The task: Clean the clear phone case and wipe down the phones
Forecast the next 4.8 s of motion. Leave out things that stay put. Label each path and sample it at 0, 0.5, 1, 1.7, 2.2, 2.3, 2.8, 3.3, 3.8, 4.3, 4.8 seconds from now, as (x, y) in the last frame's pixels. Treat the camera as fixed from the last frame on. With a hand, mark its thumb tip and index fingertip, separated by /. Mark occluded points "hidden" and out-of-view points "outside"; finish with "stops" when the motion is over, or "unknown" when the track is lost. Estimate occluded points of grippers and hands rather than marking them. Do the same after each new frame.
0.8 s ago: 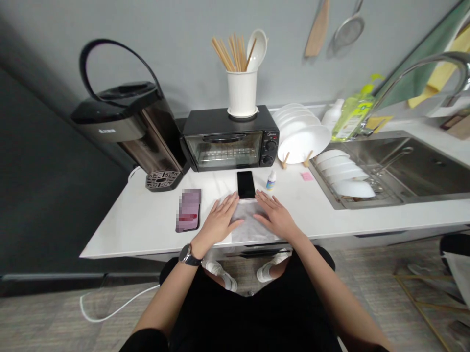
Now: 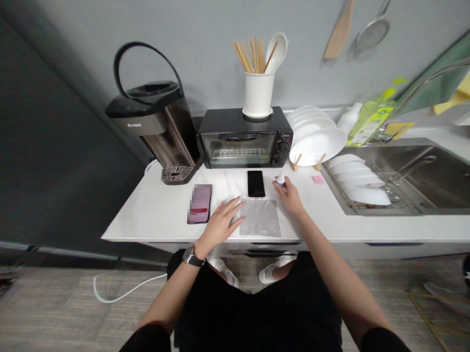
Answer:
small white spray bottle with blue label: (281, 182) (262, 220) (306, 206) (294, 200) (294, 199) (289, 200) (276, 230) (278, 213) (271, 214) (271, 214) (293, 180)
left hand: (242, 219)/(246, 204) (263, 221)/(258, 219) (227, 216)/(227, 227) (290, 182)/(292, 181) (284, 185)/(293, 178) (288, 199)/(296, 192) (274, 207)/(274, 208) (251, 224)/(252, 208) (252, 225)/(251, 202) stops
right hand: (274, 183)/(273, 180) (259, 226)/(261, 218) (297, 209)/(296, 204) (287, 199)/(289, 200) (285, 201)/(286, 200) (280, 205)/(280, 201) (273, 221)/(264, 218) (274, 215)/(266, 199) (268, 216)/(260, 208) (268, 217)/(260, 210) (284, 183)/(294, 163)

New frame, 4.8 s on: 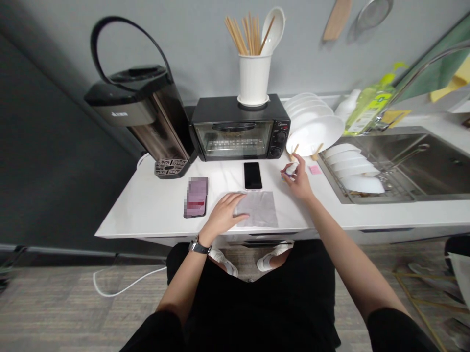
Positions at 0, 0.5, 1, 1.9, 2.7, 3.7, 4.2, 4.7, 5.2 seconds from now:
black smartphone: (253, 175) (253, 175) (251, 172) (256, 174) (255, 175) (253, 168) (256, 169) (248, 163) (247, 164)
clear phone case: hidden hidden hidden hidden hidden hidden hidden (259, 168) (259, 183)
left hand: (249, 215)/(249, 196) (252, 187)/(241, 180) (248, 185)/(244, 172) (250, 182)/(255, 164) (248, 182)/(254, 163) (253, 177)/(246, 154) (257, 179)/(249, 155) (254, 170)/(242, 149) (250, 173)/(243, 154)
right hand: (281, 174)/(291, 153) (290, 195)/(284, 192) (278, 198)/(271, 199) (265, 160)/(258, 167) (263, 160)/(258, 168) (265, 156)/(258, 164) (266, 155)/(261, 167) (267, 156)/(260, 162) (270, 155)/(261, 163)

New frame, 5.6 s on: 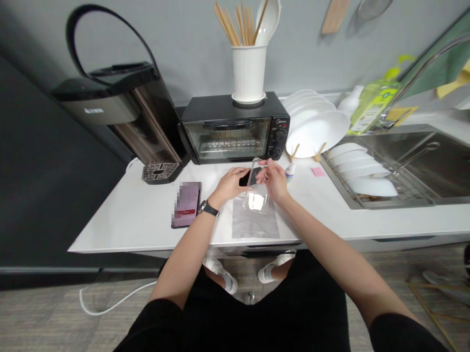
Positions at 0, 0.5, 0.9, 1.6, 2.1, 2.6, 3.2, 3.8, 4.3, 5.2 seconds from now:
grey cleaning cloth: (255, 220) (255, 220) (255, 220) (296, 204) (269, 210) (233, 215) (248, 207) (265, 213) (245, 205) (254, 205)
clear phone case: (258, 187) (254, 188) (249, 192) (252, 209) (248, 211) (251, 206) (243, 211) (249, 211) (241, 211) (246, 210)
left hand: (252, 189)/(253, 171) (252, 189)/(255, 175) (249, 207)/(235, 177) (248, 226)/(246, 195) (242, 225)/(240, 191) stops
right hand: (269, 153)/(260, 164) (265, 154)/(257, 166) (265, 165)/(254, 172) (294, 198)/(289, 198) (265, 210)/(259, 206) (241, 222)/(237, 225) (251, 208)/(251, 211) (266, 214)/(266, 217) (249, 206)/(248, 208) (254, 205)/(253, 206)

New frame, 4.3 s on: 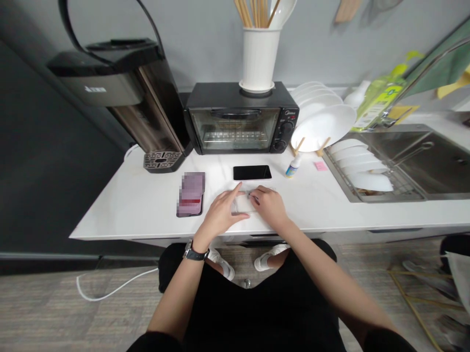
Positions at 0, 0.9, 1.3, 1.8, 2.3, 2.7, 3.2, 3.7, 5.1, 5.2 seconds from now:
grey cleaning cloth: (250, 196) (259, 196) (243, 206) (267, 194) (250, 206) (272, 195) (239, 206) (274, 196) (246, 200) (237, 207)
clear phone case: (246, 201) (250, 201) (256, 197) (252, 201) (255, 199) (254, 202) (260, 198) (254, 201) (254, 199) (260, 198)
right hand: (253, 197)/(251, 199) (259, 196)/(256, 198) (248, 209)/(248, 214) (270, 193)/(267, 196) (254, 208)/(252, 213) (277, 195)/(275, 199) (242, 208)/(240, 212) (278, 199)/(277, 202) (248, 201)/(246, 204) (242, 206)/(239, 209)

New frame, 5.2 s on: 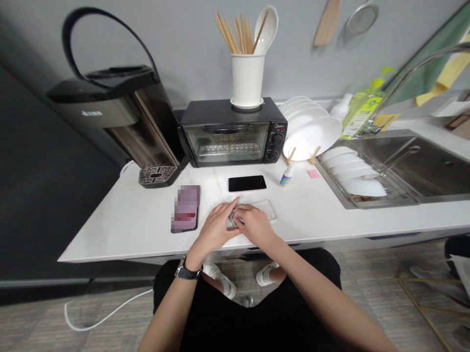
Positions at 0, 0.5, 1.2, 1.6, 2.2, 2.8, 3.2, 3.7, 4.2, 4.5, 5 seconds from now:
grey cleaning cloth: (233, 220) (272, 209) (233, 217) (268, 207) (233, 217) (269, 203) (232, 219) (273, 209) (231, 220) (249, 213) (258, 205)
clear phone case: (256, 209) (251, 213) (256, 208) (250, 212) (256, 209) (252, 212) (256, 210) (252, 212) (254, 208) (247, 213) (247, 214)
right hand: (238, 218)/(235, 222) (275, 209)/(272, 214) (240, 218)/(237, 223) (273, 206)/(271, 209) (238, 221)/(237, 225) (273, 204)/(271, 208) (237, 214)/(235, 217) (274, 208)/(273, 213) (233, 216)/(231, 218) (253, 217)/(253, 221) (259, 204)/(258, 207)

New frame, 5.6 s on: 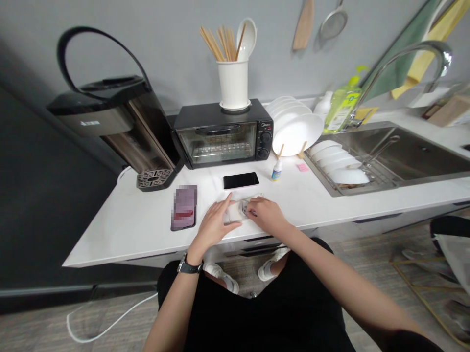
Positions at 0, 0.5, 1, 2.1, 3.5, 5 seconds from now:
grey cleaning cloth: (245, 208) (242, 201) (250, 208) (256, 209) (265, 200) (238, 207)
right hand: (250, 212)/(250, 215) (243, 203)/(242, 205) (254, 211)/(254, 215) (259, 211)/(259, 215) (268, 201)/(267, 204) (240, 206)/(238, 206)

